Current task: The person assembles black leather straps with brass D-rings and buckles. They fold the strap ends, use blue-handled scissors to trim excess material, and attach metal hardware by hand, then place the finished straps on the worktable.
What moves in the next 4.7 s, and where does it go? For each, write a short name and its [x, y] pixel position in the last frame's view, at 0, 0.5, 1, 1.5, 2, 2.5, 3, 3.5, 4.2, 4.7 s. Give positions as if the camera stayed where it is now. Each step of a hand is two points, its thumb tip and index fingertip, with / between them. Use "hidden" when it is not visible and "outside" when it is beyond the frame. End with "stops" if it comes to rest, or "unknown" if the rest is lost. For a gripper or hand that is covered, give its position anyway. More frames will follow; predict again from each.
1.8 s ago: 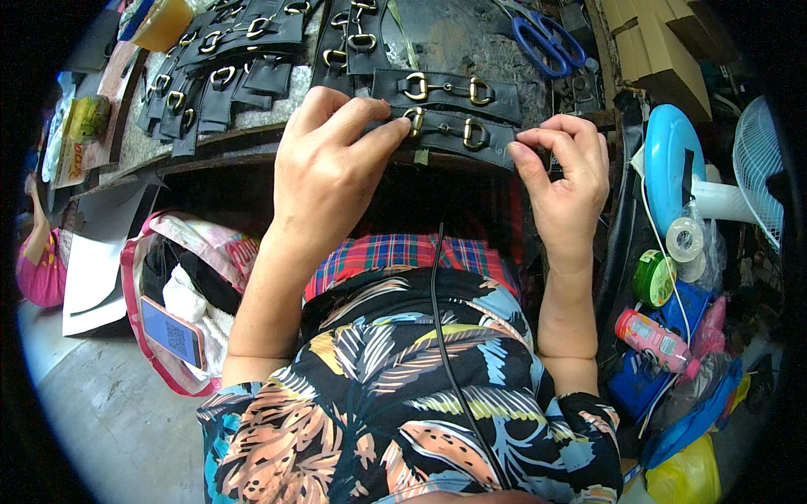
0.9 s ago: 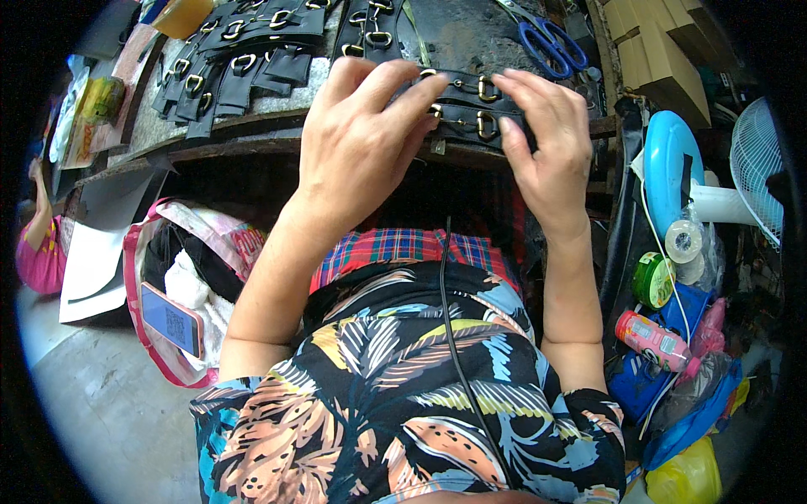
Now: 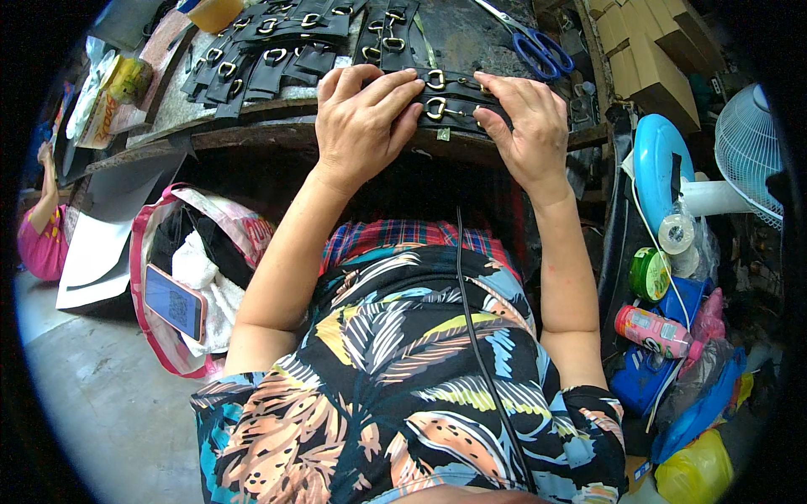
left hand: [418, 105]/[418, 82] [416, 104]/[419, 82] [416, 104]/[417, 84] [412, 110]/[416, 85] [404, 113]/[408, 89] [401, 119]/[415, 97] [410, 125]/[413, 106] [412, 122]/[414, 104] [412, 123]/[414, 105] [429, 126]/[425, 101]
right hand: [469, 111]/[480, 83] [452, 151]/[460, 108] [453, 143]/[462, 108] [475, 141]/[475, 115] [530, 129]/[528, 113] [479, 120]/[483, 90] [464, 126]/[480, 90] [474, 142]/[483, 101] [459, 163]/[465, 125] [505, 140]/[527, 132]

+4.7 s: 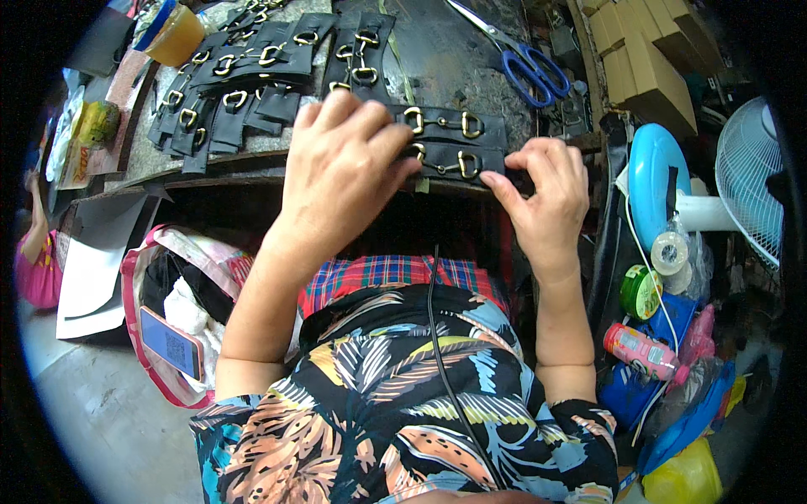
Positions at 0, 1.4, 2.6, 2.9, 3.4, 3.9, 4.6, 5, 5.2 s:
black leather strap with brass buckle: [443, 163] [381, 48] [251, 69] [288, 76] stops
black leather strap with brass buckle: [443, 123] [378, 25] [240, 46] [256, 40] stops
black leather strap with chalk marks: hidden outside outside outside outside outside [409, 5] [374, 31] [374, 31]
left hand: [406, 166]/[401, 141] [409, 119]/[401, 63] [250, 45]/[241, 27] [301, 76]/[282, 39] [298, 80]/[278, 47] [298, 86]/[278, 49] [299, 83]/[284, 46] stops
right hand: [489, 175]/[513, 166] [415, 43]/[406, 33] [313, 49]/[313, 40] [336, 16]/[334, 14] [391, 120]/[383, 74] outside [464, 35]/[437, 2] [421, 74]/[417, 19] [357, 2]/outside

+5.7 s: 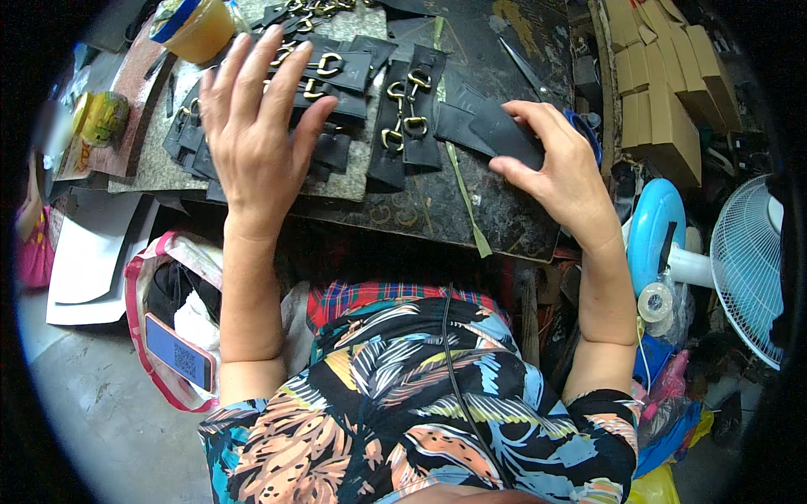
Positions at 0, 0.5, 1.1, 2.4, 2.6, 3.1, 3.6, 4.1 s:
plain black leather strap: [511, 134] [523, 149] [523, 191] [491, 189] stops
plain black leather strap: hidden [479, 133] [479, 133] [499, 131] [501, 150] [500, 145] [495, 158] [488, 152]
black leather strap with chalk marks: [484, 115] [505, 123] stops
left hand: [335, 97]/[313, 45] [442, 192]/[467, 159] [486, 216]/[487, 190] [458, 241]/[481, 205] stops
right hand: [501, 160]/[511, 103] [538, 164]/[533, 141] [543, 182]/[553, 136] [515, 155]/[529, 135] [542, 157]/[554, 140] [528, 162]/[539, 147] [522, 161]/[528, 156] [516, 162]/[526, 155]

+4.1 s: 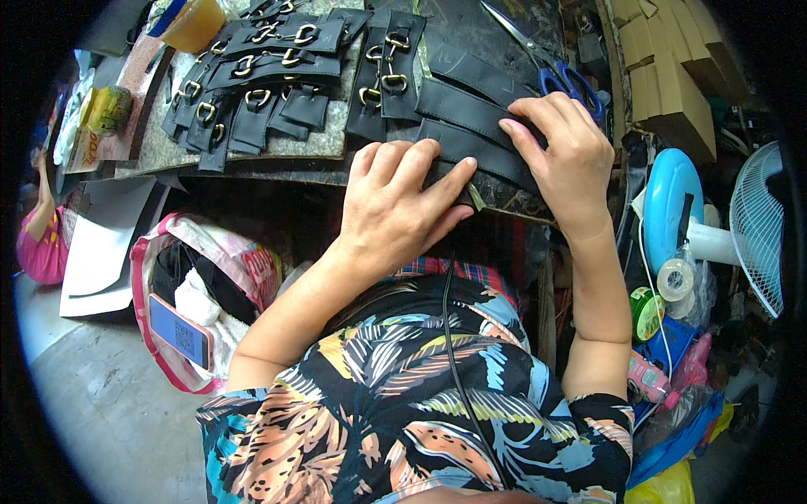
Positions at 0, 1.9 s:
plain black leather strap: [483, 154] [466, 151]
plain black leather strap: [475, 113] [508, 151]
left hand: [457, 209]/[469, 164] [451, 175]/[446, 160]
right hand: [506, 121]/[516, 114] [533, 195]/[532, 178]

